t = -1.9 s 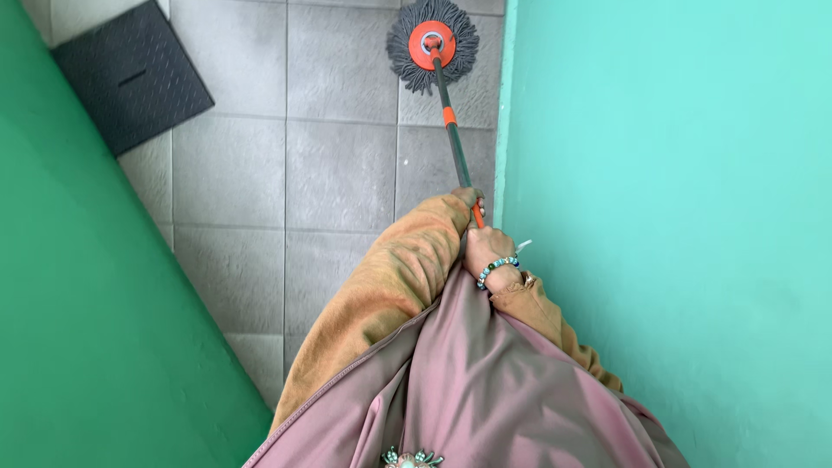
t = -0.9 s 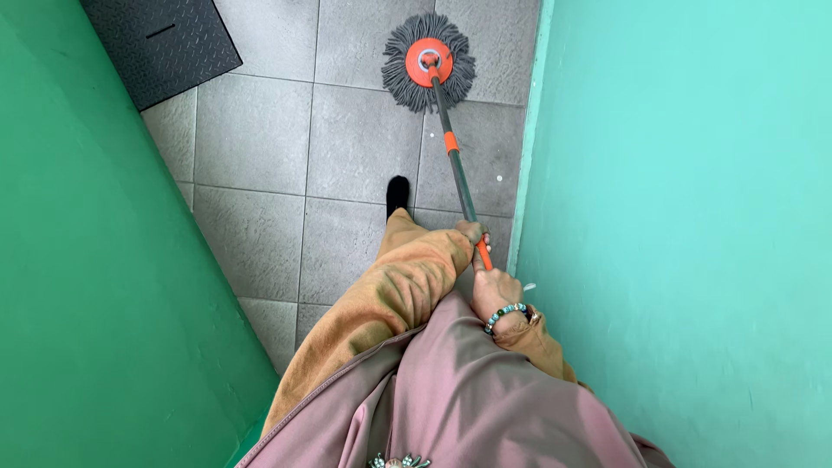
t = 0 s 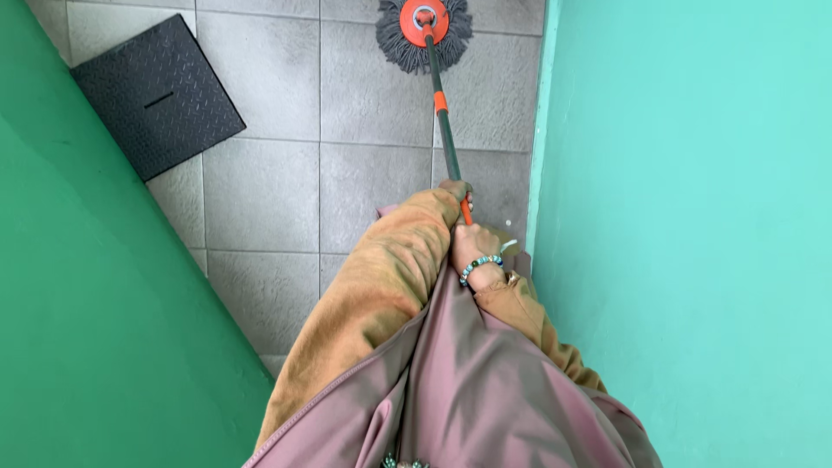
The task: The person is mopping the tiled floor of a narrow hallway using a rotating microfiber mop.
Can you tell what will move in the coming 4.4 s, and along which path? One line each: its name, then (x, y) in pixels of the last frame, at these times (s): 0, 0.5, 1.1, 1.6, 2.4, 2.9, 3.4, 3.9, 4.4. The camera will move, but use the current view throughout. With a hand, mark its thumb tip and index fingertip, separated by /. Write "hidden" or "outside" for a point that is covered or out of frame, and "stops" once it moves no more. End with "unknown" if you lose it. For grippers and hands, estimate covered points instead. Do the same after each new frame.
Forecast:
orange and gray spin mop: (439, 101) (429, 193) (437, 267) (416, 177) (395, 118) (396, 211) (385, 231) (354, 138) (339, 88)
left hand: (470, 188)/(470, 192) (464, 259)/(463, 261) (481, 336)/(482, 342) (456, 262)/(458, 265) (442, 207)/(441, 209) (456, 282)/(455, 287) (445, 301)/(447, 307) (406, 221)/(407, 226) (393, 176)/(394, 178)
right hand: (465, 239)/(464, 240) (466, 327)/(465, 319) (484, 430)/(476, 398) (457, 328)/(454, 308) (435, 266)/(435, 252) (455, 369)/(450, 344) (450, 397)/(440, 349) (403, 283)/(404, 274) (387, 229)/(391, 229)

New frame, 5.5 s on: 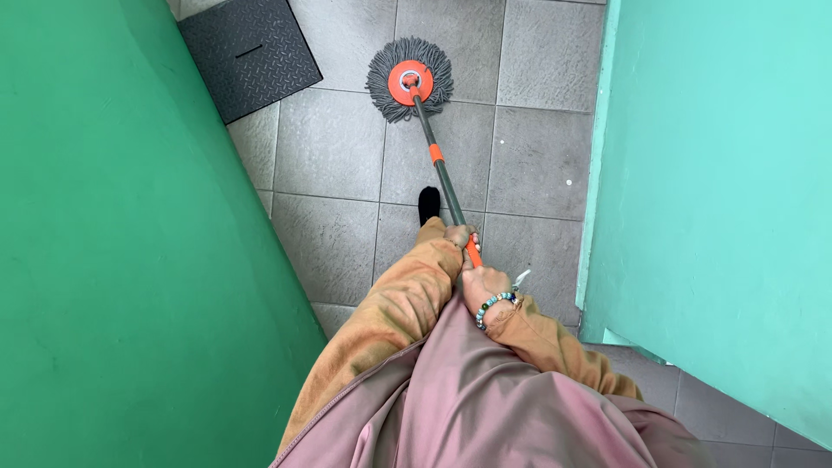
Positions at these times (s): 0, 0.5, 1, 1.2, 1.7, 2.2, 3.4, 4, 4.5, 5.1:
orange and gray spin mop: (435, 153) (429, 110) (410, 42) (406, 32) (397, 61) (384, 108) (338, 6) outside outside (293, 30)
left hand: (475, 230)/(476, 234) (461, 196)/(462, 199) (431, 128)/(433, 129) (429, 117)/(428, 118) (438, 143)/(438, 146) (436, 191)/(437, 195) (386, 94)/(387, 96) (362, 26)/(362, 27) (366, 31)/(365, 33) (357, 109)/(358, 109)
right hand: (475, 278)/(472, 269) (459, 236)/(459, 236) (425, 152)/(424, 155) (421, 138)/(420, 140) (431, 174)/(431, 165) (430, 241)/(423, 208) (368, 119)/(369, 114) (341, 44)/(344, 46) (342, 59)/(345, 62) (333, 146)/(337, 134)

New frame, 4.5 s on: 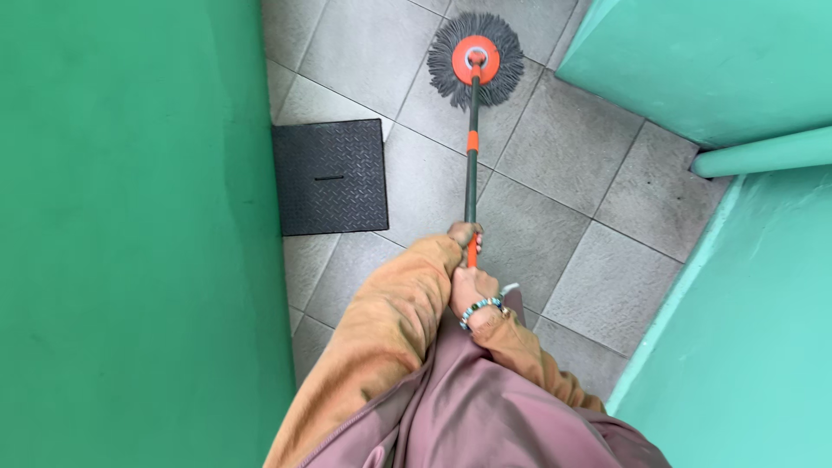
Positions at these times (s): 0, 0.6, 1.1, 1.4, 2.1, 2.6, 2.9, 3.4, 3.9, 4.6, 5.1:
orange and gray spin mop: (472, 140) (419, 237) (401, 235) (397, 195) (366, 60) (368, 137) (365, 184) (361, 215) (345, 157) (299, 59) (326, 172)
left hand: (483, 229)/(482, 231) (452, 310)/(453, 312) (440, 309)/(438, 311) (433, 279)/(432, 281) (411, 159)/(410, 161) (421, 214)/(422, 216) (417, 249)/(418, 254) (421, 272)/(423, 277) (416, 230)/(417, 235) (369, 125)/(371, 127) (394, 231)/(396, 234)
right hand: (461, 283)/(462, 283) (430, 394)/(436, 377) (425, 401)/(429, 373) (418, 353)/(422, 334) (395, 211)/(400, 210) (408, 270)/(411, 267) (404, 322)/(405, 307) (412, 363)/(408, 327) (415, 302)/(399, 255) (354, 169)/(355, 144) (399, 301)/(387, 269)

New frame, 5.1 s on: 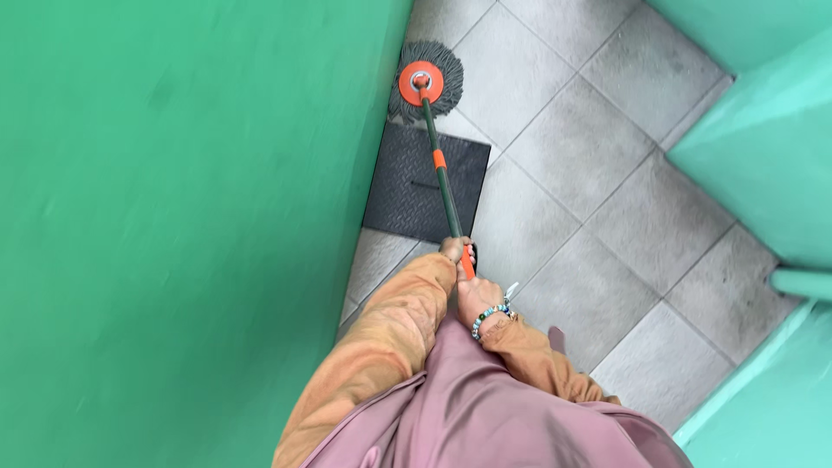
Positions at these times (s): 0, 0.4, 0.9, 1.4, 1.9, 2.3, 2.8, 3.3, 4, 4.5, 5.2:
orange and gray spin mop: (438, 159) (430, 231) (438, 269) (452, 305) (444, 300) (474, 321) (464, 309) (443, 269) (459, 250) (458, 260) (520, 336)
left hand: (473, 235)/(474, 238) (464, 305)/(464, 309) (473, 348)/(474, 354) (485, 379)/(484, 382) (475, 383)/(476, 389) (531, 405)/(532, 410) (514, 387)/(512, 391) (484, 331)/(485, 339) (506, 340)/(507, 346) (496, 340)/(498, 344) (566, 427)/(567, 435)
right hand: (466, 300)/(464, 266) (454, 378)/(451, 340) (468, 436)/(465, 393) outside/(478, 427) (473, 467)/(474, 434) outside/(542, 467) outside/(525, 458) (480, 413)/(479, 377) (505, 418)/(503, 376) (496, 427)/(500, 379) outside

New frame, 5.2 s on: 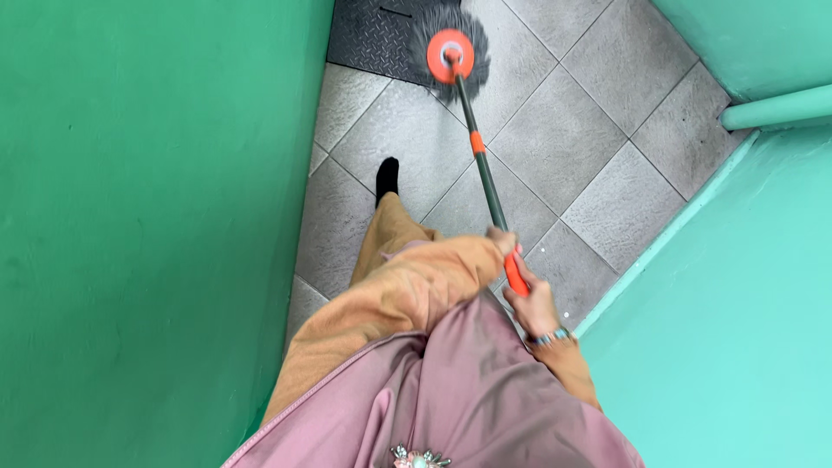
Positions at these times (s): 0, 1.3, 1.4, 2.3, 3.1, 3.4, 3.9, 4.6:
orange and gray spin mop: (477, 142) (455, 78) (453, 88) (426, 222) (420, 197) (408, 235) (393, 182) (397, 250)
left hand: (517, 238)/(517, 244) (486, 172)/(486, 177) (486, 180)/(486, 185) (463, 315)/(461, 319) (441, 286)/(443, 295) (450, 320)/(452, 328) (436, 263)/(438, 271) (439, 331)/(438, 342)
right hand: (502, 283)/(513, 248) (471, 212)/(481, 176) (472, 226)/(481, 191) (455, 387)/(459, 344) (425, 361)/(434, 317) (450, 399)/(452, 352) (437, 332)/(437, 293) (434, 417)/(437, 378)

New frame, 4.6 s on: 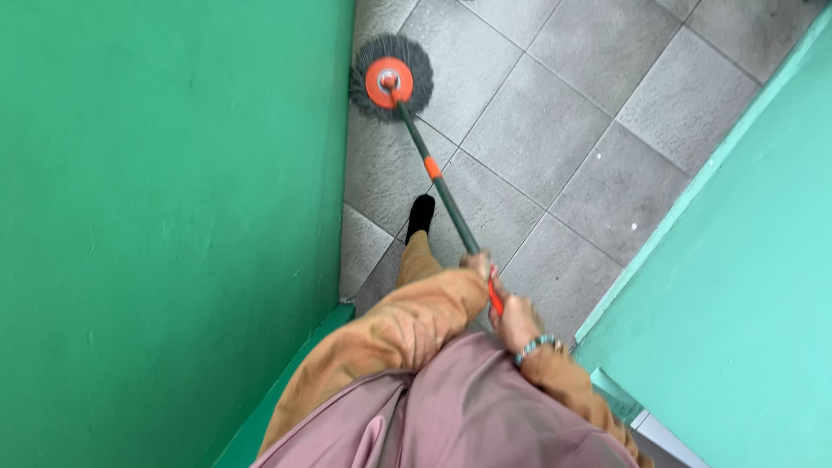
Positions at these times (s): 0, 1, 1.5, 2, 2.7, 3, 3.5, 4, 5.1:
orange and gray spin mop: (432, 168) (407, 168) (410, 135) (423, 150) (435, 146) (425, 124) (458, 172) (522, 216) (441, 92)
left hand: (490, 243)/(491, 253) (477, 244)/(478, 251) (468, 196)/(471, 201) (480, 226)/(483, 231) (470, 234)/(475, 240) (465, 208)/(459, 209) (493, 265)/(468, 246) (531, 302)/(508, 273) (464, 183)/(440, 157)
right hand: (494, 312)/(491, 278) (490, 305)/(479, 266) (474, 240)/(473, 217) (482, 278)/(478, 248) (465, 268)/(476, 240) (462, 244)/(469, 212) (492, 312)/(505, 281) (518, 356)/(542, 321) (462, 224)/(468, 197)

